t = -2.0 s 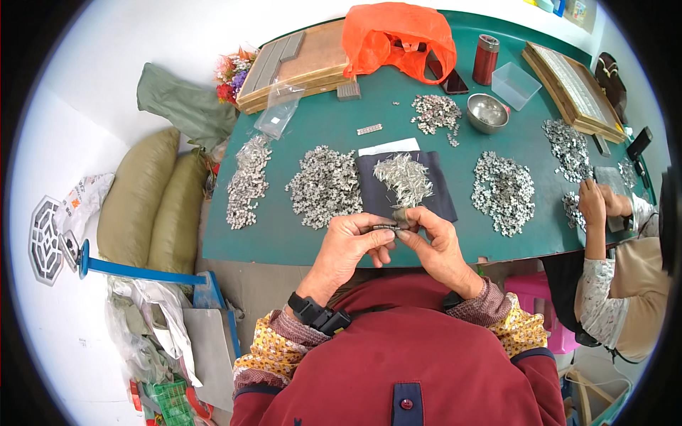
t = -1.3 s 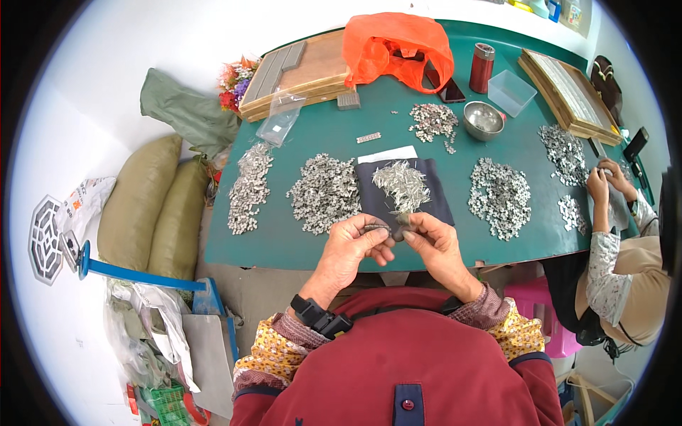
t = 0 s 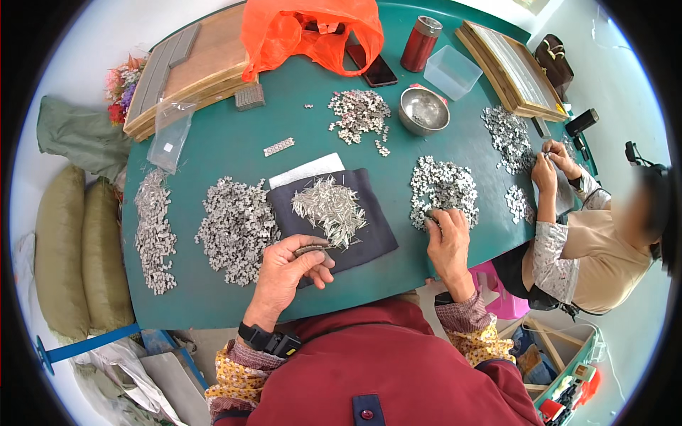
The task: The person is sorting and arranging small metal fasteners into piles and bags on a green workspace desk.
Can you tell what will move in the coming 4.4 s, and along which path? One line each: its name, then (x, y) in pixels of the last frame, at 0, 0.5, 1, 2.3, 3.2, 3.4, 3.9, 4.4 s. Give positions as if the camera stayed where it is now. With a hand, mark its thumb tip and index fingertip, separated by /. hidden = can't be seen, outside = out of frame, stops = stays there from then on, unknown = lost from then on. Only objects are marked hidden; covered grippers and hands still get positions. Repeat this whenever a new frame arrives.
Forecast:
metal watch band segment: (311, 248) (315, 246) (334, 244) (358, 221) (347, 218) (343, 219) (340, 225) (342, 227)
left hand: (320, 252)/(326, 246) (324, 249)/(329, 242) (343, 248)/(347, 241) (372, 223)/(374, 219) (357, 218)/(361, 216) (353, 223)/(357, 217) (351, 230)/(354, 223) (351, 230)/(354, 224)
right hand: (430, 223)/(432, 216) (414, 237)/(415, 232) (411, 237)/(414, 231) (382, 220)/(384, 217) (402, 217)/(401, 204) (420, 213)/(424, 210) (410, 227)/(411, 219) (407, 225)/(414, 219)

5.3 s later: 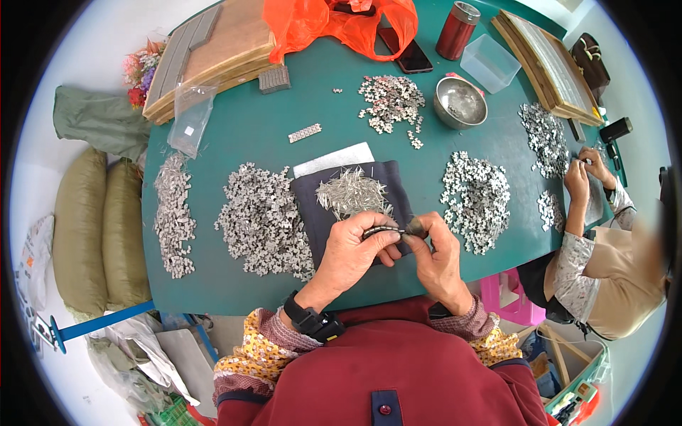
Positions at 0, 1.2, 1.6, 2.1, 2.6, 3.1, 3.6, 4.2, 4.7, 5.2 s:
metal watch band segment: (383, 229) (336, 228) (321, 230) (324, 225) (328, 227) (328, 227) (334, 222) (315, 218) (295, 230) (305, 234)
left hand: (394, 233)/(396, 228) (346, 229)/(353, 227) (331, 230)/(337, 227) (334, 226)/(340, 221) (340, 229)/(346, 223) (343, 229)/(348, 222) (346, 227)/(348, 221) (323, 220)/(329, 216) (303, 232)/(307, 226) (313, 235)/(318, 230)
right hand: (409, 236)/(414, 231) (424, 152)/(426, 146) (422, 152)/(427, 144) (404, 183)/(403, 167) (392, 192)/(391, 186) (376, 207)/(375, 201) (357, 222)/(358, 220) (353, 216)/(353, 211) (348, 231)/(347, 226) (351, 221)/(354, 218)

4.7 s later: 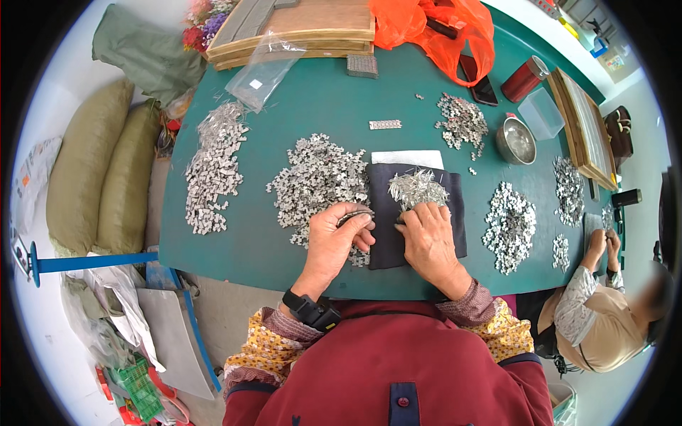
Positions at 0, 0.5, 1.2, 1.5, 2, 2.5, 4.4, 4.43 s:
metal watch band segment: (357, 213) (364, 219) (386, 224) (385, 225) (385, 225) (385, 230) stops
right hand: (403, 226)/(405, 221) (410, 218)/(414, 215) (408, 218)/(407, 215) (408, 218)/(407, 216) (406, 218)/(406, 217) (412, 241)/(405, 227) (410, 231)/(402, 220) (410, 232)/(402, 219)

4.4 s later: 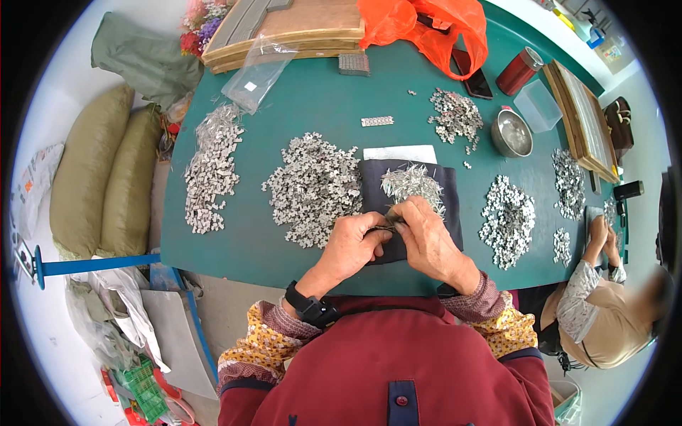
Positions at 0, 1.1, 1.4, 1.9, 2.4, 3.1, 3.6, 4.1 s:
right hand: (404, 227)/(395, 214) (401, 221)/(397, 208) (401, 222)/(399, 212) (401, 225)/(399, 219) (405, 221)/(405, 213) (398, 236)/(392, 227) (403, 234)/(398, 220) (405, 208)/(408, 203)

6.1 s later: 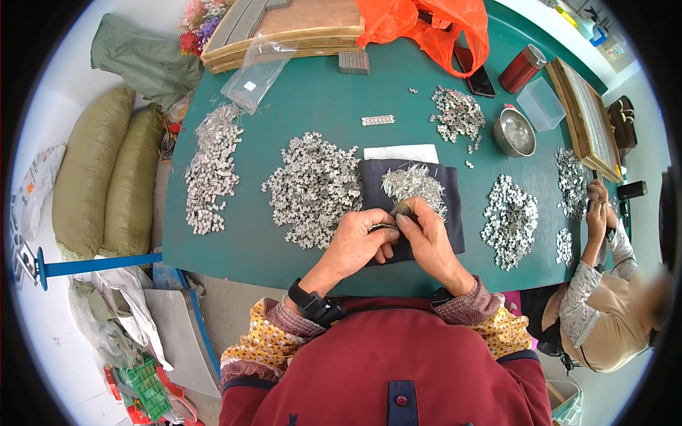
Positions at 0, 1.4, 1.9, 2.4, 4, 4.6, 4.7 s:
metal watch band segment: (385, 226) (382, 227) (384, 219) (383, 219) (379, 135) (379, 129) (379, 129)
left hand: (394, 232)/(398, 233) (396, 232)/(392, 211) (396, 227)/(397, 202) (388, 226)/(395, 201) (320, 239)/(328, 216) (300, 247)/(305, 228) (297, 249)/(301, 229)
right hand: (401, 217)/(402, 217) (408, 230)/(398, 219) (405, 231)/(400, 212) (406, 234)/(403, 205) (383, 142)/(382, 137) (396, 120)/(400, 114) (416, 115)/(420, 111)

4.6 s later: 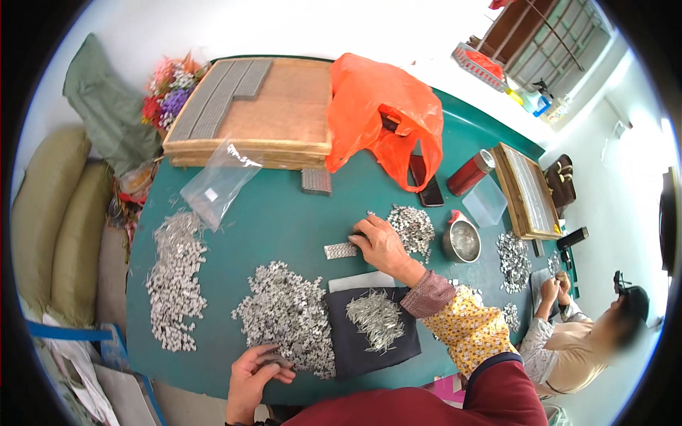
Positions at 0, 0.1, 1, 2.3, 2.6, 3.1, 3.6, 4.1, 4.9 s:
left hand: (276, 365)/(276, 346) (273, 366)/(272, 347) (240, 363)/(238, 345) (240, 361)/(237, 341) (238, 360)/(235, 341) (237, 359)/(235, 339) (239, 357)/(237, 337) (241, 355)/(242, 337) (250, 348)/(251, 336)
right hand: (356, 238)/(360, 233) (375, 232)/(378, 227) (418, 187)/(435, 175) (398, 183)/(402, 168) (382, 188)/(391, 171) (384, 192)/(394, 169) (384, 196)/(395, 163) (380, 227)/(385, 201) (419, 344)/(418, 337)

